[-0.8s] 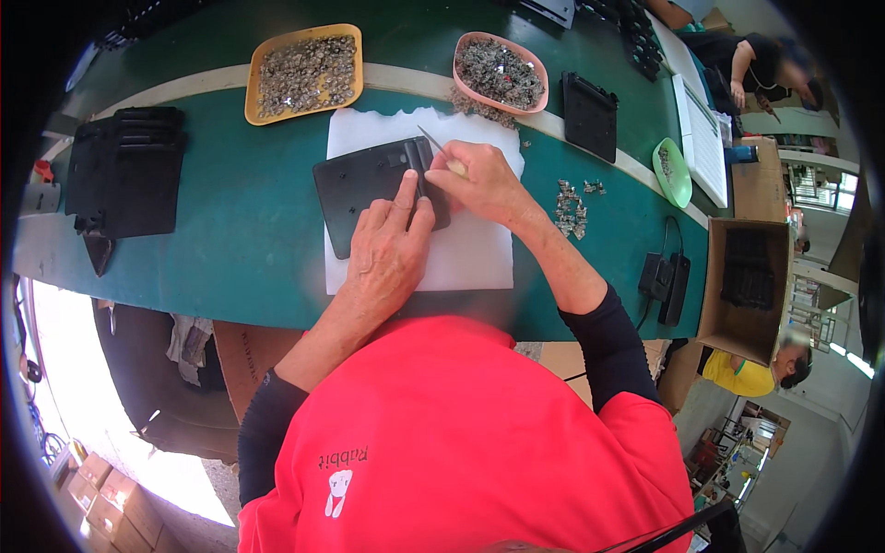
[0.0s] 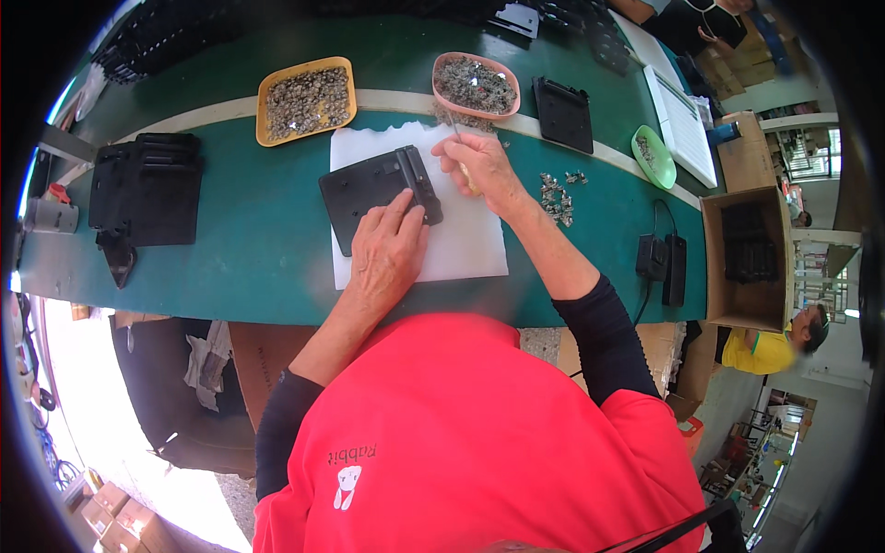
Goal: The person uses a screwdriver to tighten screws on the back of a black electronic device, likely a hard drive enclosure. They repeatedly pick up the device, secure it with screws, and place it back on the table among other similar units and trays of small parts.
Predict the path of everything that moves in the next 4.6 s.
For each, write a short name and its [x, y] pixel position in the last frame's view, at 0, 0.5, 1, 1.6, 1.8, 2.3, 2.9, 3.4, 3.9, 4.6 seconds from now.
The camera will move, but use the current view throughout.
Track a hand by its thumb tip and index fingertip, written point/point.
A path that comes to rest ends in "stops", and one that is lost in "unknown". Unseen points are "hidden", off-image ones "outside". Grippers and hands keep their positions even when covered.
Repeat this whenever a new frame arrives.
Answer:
screwdriver with pale yellow handle: [460, 158] [422, 174] [464, 137] [423, 178] [421, 178] [407, 171] [519, 148] [636, 117] [598, 127] [552, 144]
black plastic device casing: [378, 196] [376, 196] [381, 194] [381, 199] [379, 202] [382, 210] [424, 171] [617, 86] [613, 96] [581, 109]
left hand: [416, 230]/[419, 206] [416, 241]/[425, 221] [420, 245]/[428, 228] [412, 241]/[424, 222] [412, 246]/[425, 225] [415, 245]/[427, 231] [334, 199]/[334, 194] [164, 182]/[145, 169] [145, 171]/[154, 145] [129, 184]/[127, 163]
right hand: [443, 145]/[434, 154] [412, 148]/[394, 142] [454, 119]/[440, 115] [406, 187]/[420, 173] [404, 189]/[418, 174] [389, 187]/[413, 175] [495, 159]/[493, 148] [624, 106]/[629, 94] [602, 129]/[602, 117] [563, 144]/[561, 141]

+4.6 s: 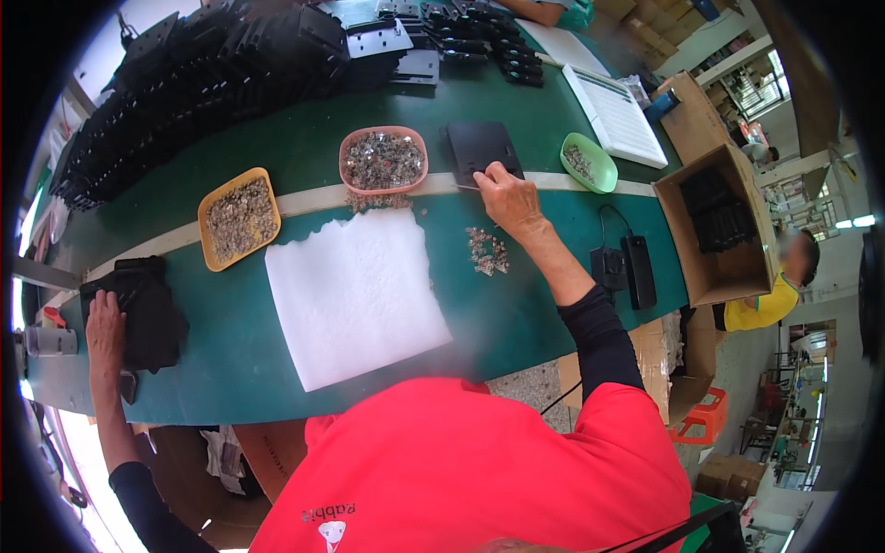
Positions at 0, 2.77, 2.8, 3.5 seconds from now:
screwdriver with pale yellow handle: [476, 189] [395, 243] [396, 243] [390, 264]
black plastic device casing: [484, 152] [456, 157] stops
black plastic device casing: [142, 321] [353, 325] stops
left hand: [114, 314]/[108, 296] [349, 312]/[328, 284] [352, 314]/[331, 285] [355, 294]/[350, 289]
right hand: [487, 186]/[484, 183] [375, 272]/[380, 267] [374, 271]/[380, 266] [368, 282]/[363, 279]

